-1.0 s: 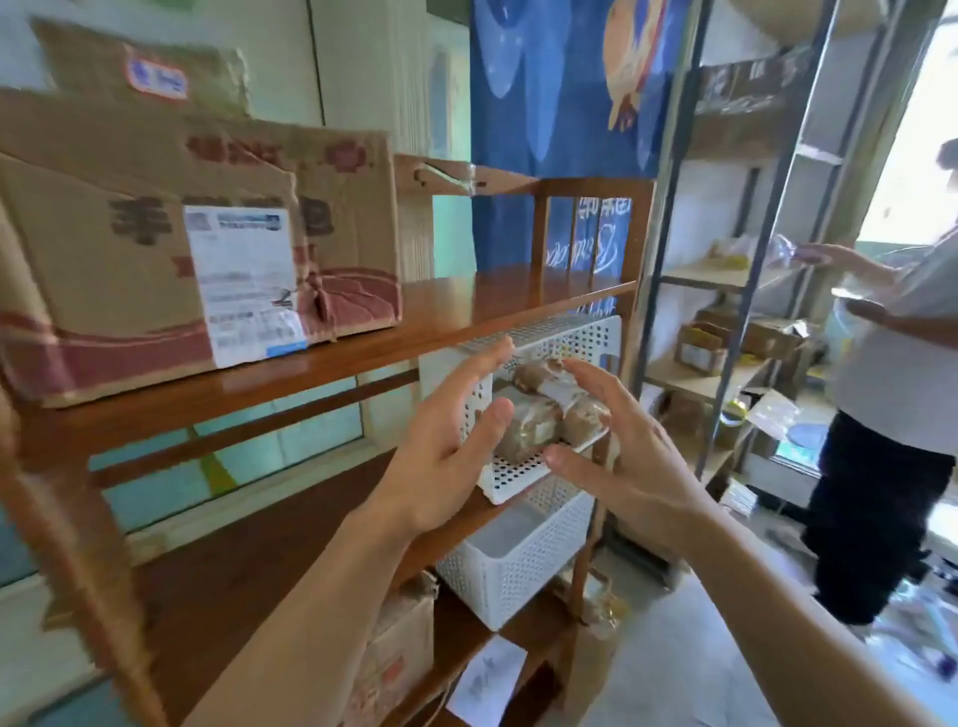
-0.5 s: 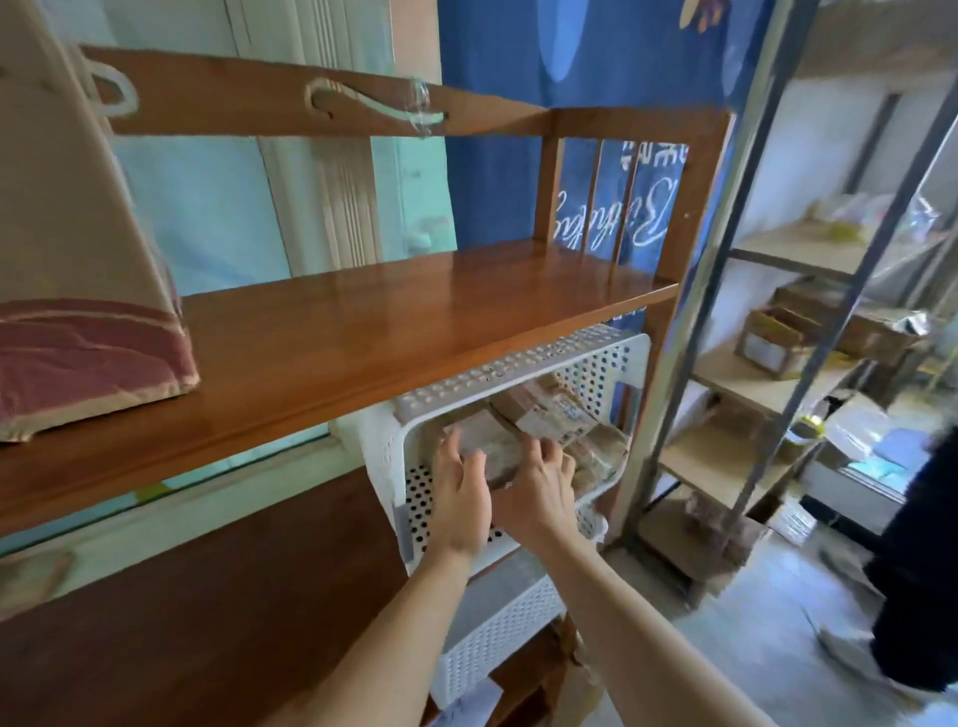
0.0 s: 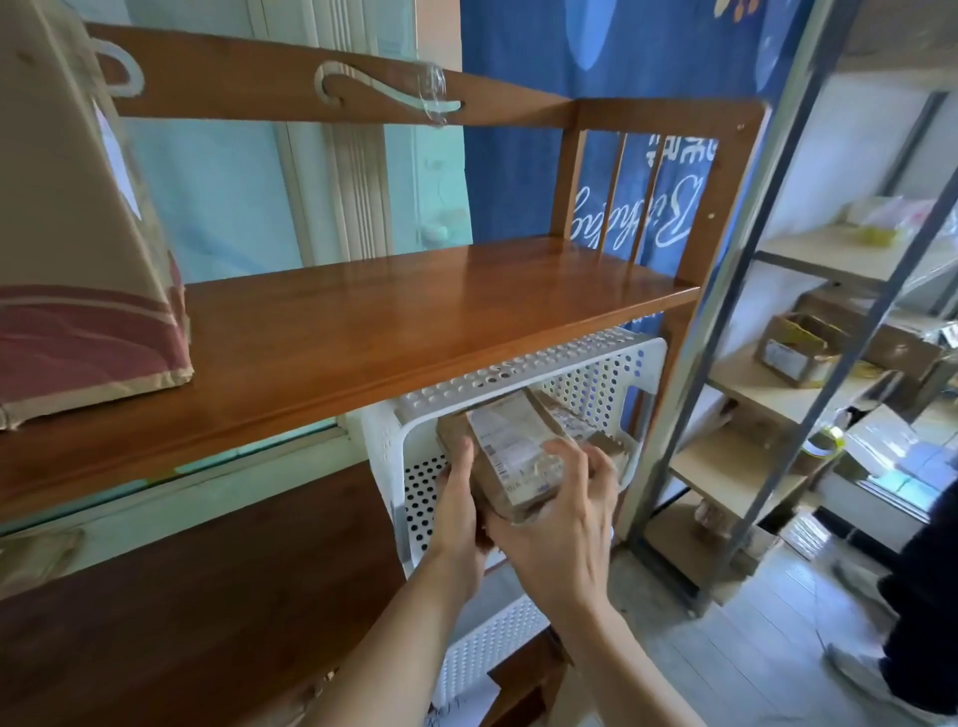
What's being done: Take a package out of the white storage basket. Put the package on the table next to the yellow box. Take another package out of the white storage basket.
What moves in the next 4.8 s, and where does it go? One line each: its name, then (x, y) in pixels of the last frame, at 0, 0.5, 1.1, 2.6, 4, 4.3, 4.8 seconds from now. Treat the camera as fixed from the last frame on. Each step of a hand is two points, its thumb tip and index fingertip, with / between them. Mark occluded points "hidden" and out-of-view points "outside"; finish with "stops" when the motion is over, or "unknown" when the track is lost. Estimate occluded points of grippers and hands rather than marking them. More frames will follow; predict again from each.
crumpled taped brown package: (506, 450) (436, 705) hidden hidden hidden hidden hidden
left hand: (477, 435)/(492, 450) outside/(306, 615) unknown
right hand: (479, 509)/(542, 446) outside unknown

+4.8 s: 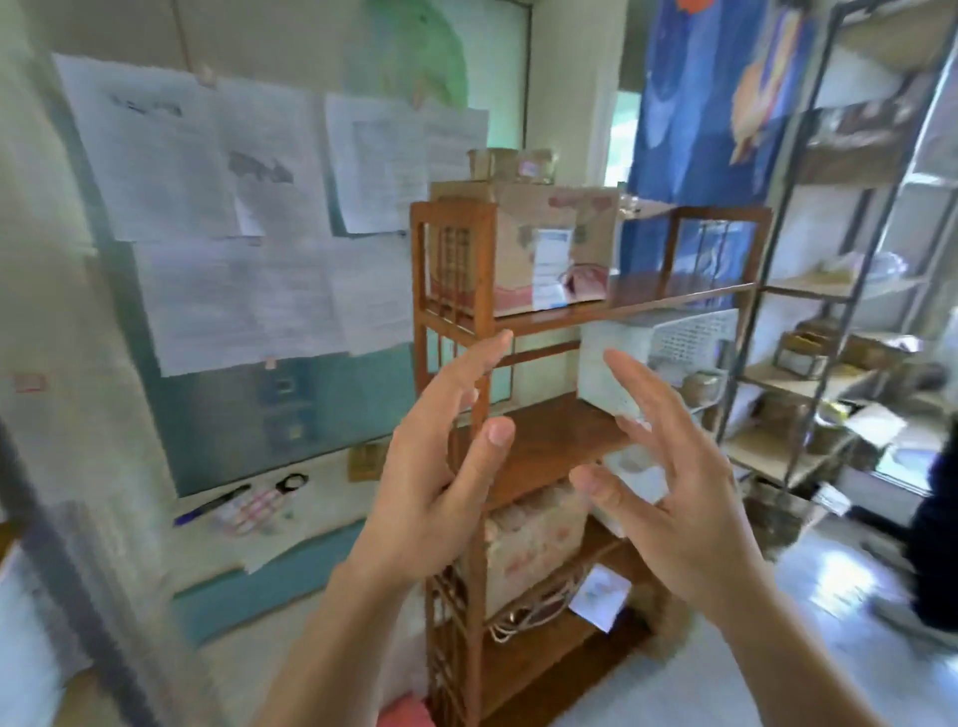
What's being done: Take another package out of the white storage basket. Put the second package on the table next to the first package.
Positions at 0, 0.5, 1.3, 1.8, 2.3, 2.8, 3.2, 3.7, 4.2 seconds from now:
long rectangular cardboard package: (696, 387) (696, 387) (679, 381) (740, 352) (601, 377) (253, 459) outside outside outside
left hand: (505, 406)/(508, 342) (741, 347)/(736, 316) (649, 353)/(644, 357) (711, 347)/(698, 354) (587, 385)/(570, 393) (57, 541)/(36, 518) outside unknown
right hand: (576, 459)/(612, 351) (768, 375)/(791, 327) (687, 374)/(699, 361) (787, 343)/(805, 323) (666, 370)/(673, 334) (368, 505)/(376, 383) (110, 530)/(163, 466) outside outside

